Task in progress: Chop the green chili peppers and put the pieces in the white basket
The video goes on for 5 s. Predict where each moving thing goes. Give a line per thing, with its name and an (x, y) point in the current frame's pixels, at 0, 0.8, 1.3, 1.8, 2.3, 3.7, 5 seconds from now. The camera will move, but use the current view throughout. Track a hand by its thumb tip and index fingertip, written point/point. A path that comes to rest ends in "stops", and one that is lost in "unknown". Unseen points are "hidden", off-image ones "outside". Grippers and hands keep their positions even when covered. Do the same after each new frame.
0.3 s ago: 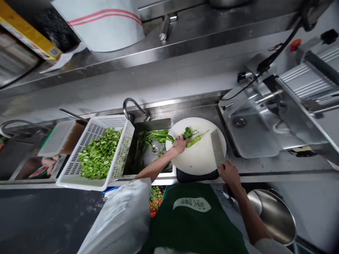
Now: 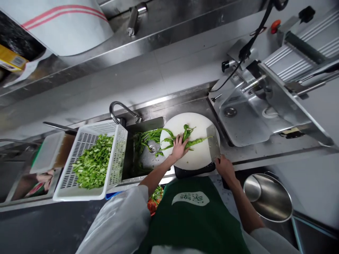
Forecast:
steel cleaver: (213, 143) (214, 144) (215, 143) (215, 143) (214, 143) (223, 153) (208, 149)
left hand: (188, 150)/(188, 140) (180, 142)/(182, 138) (167, 136)/(169, 134) (193, 145)/(190, 147) (192, 145)/(195, 146) (202, 152)/(201, 147) (201, 150)/(200, 149)
right hand: (217, 159)/(218, 161) (217, 159)/(219, 161) (218, 159)/(219, 161) (218, 159)/(219, 160) (218, 159)/(219, 160) (232, 175)/(233, 178) (218, 165)/(219, 169)

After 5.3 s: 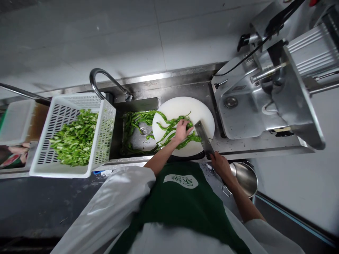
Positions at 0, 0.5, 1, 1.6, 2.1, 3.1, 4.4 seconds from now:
steel cleaver: (204, 140) (198, 136) (198, 135) (204, 135) (200, 133) (204, 137) (179, 106)
left hand: (192, 126)/(189, 121) (192, 142)/(192, 139) (189, 144)/(191, 143) (190, 127)/(189, 123) (189, 131)/(189, 130) (187, 131)/(189, 132) (181, 119)/(182, 119)
right hand: (211, 155)/(212, 158) (206, 155)/(207, 157) (204, 152)/(205, 154) (209, 151)/(210, 153) (212, 150)/(214, 151) (219, 149)/(220, 150) (187, 117)/(190, 118)

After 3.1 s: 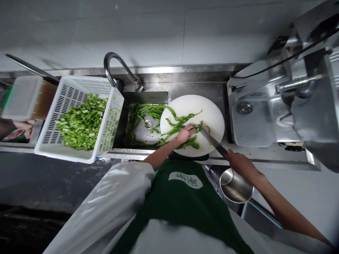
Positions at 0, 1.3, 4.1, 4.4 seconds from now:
steel cleaver: (212, 140) (190, 105) (218, 132) (215, 135)
handful of pepper stem trimmings: (206, 130) hidden (129, 183) hidden
left hand: (195, 132)/(196, 133) (190, 119)/(190, 119) (124, 174)/(127, 176) unknown
right hand: (226, 155)/(227, 156) (198, 117)/(200, 119) (221, 149)/(222, 146) (219, 151)/(220, 150)

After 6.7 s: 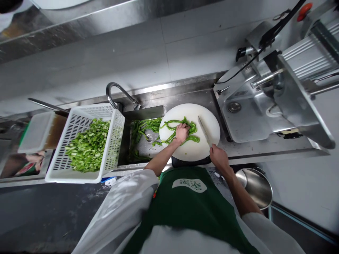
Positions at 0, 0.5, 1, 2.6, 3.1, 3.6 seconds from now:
steel cleaver: (204, 131) (202, 128) (202, 128) (213, 141) (208, 134) (198, 129)
left hand: (188, 130)/(190, 128) (183, 125)/(185, 121) (190, 127)/(187, 121) (187, 114)/(188, 119) (190, 125)/(188, 118) (195, 132)/(189, 120)
right hand: (211, 149)/(211, 149) (209, 147)/(210, 144) (209, 146)/(209, 143) (216, 155)/(219, 159) (213, 151)/(212, 151) (203, 146)/(203, 147)

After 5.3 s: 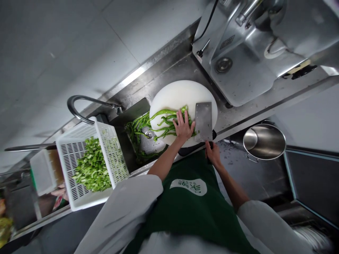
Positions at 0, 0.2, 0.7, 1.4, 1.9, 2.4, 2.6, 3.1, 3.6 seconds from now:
steel cleaver: (203, 121) (202, 117) (198, 114) (196, 116) (195, 117) (195, 119) (199, 123) stops
left hand: (193, 121)/(185, 111) (193, 120)/(184, 110) (192, 118)/(185, 108) (191, 118)/(182, 107) (187, 118)/(180, 107) (186, 118)/(179, 108) (188, 120)/(181, 109) (188, 120)/(182, 109) (186, 123)/(180, 110)
right hand: (205, 139)/(206, 146) (204, 137)/(205, 144) (203, 133)/(207, 140) (204, 133)/(207, 139) (203, 136)/(207, 143) (199, 137)/(202, 143) (202, 140)/(206, 147) stops

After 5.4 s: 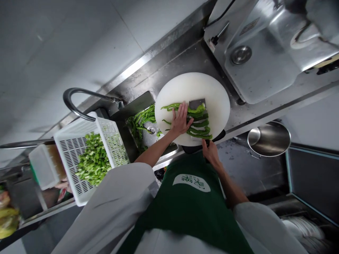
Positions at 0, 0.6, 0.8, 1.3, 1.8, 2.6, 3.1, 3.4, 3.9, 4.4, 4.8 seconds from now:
steel cleaver: (199, 118) (196, 120) (196, 119) (192, 114) (189, 115) (186, 116) (186, 118) (184, 118) (181, 117) (176, 116) (177, 118)
bunch of long green chili peppers: (191, 121) (190, 122) (191, 121) (189, 119) (189, 118) (188, 117) (187, 119) (186, 116) stops
left hand: (192, 119)/(187, 105) (185, 117)/(182, 106) (185, 117)/(183, 106) (182, 115)/(178, 104) (182, 124)/(173, 113) (181, 122)/(173, 110) (179, 126)/(170, 115) (179, 125)/(171, 114) (179, 125)/(170, 114) (177, 124)/(175, 116) (175, 122)/(174, 117)
right hand: (203, 140)/(203, 146) (201, 140)/(203, 146) (200, 140)/(202, 146) (195, 135)/(197, 140) (197, 135)/(199, 141) (198, 136)/(201, 141) (197, 136)/(201, 142) (196, 136)/(200, 140) (191, 136)/(195, 139) (185, 133)/(188, 138) (190, 136)/(194, 141)

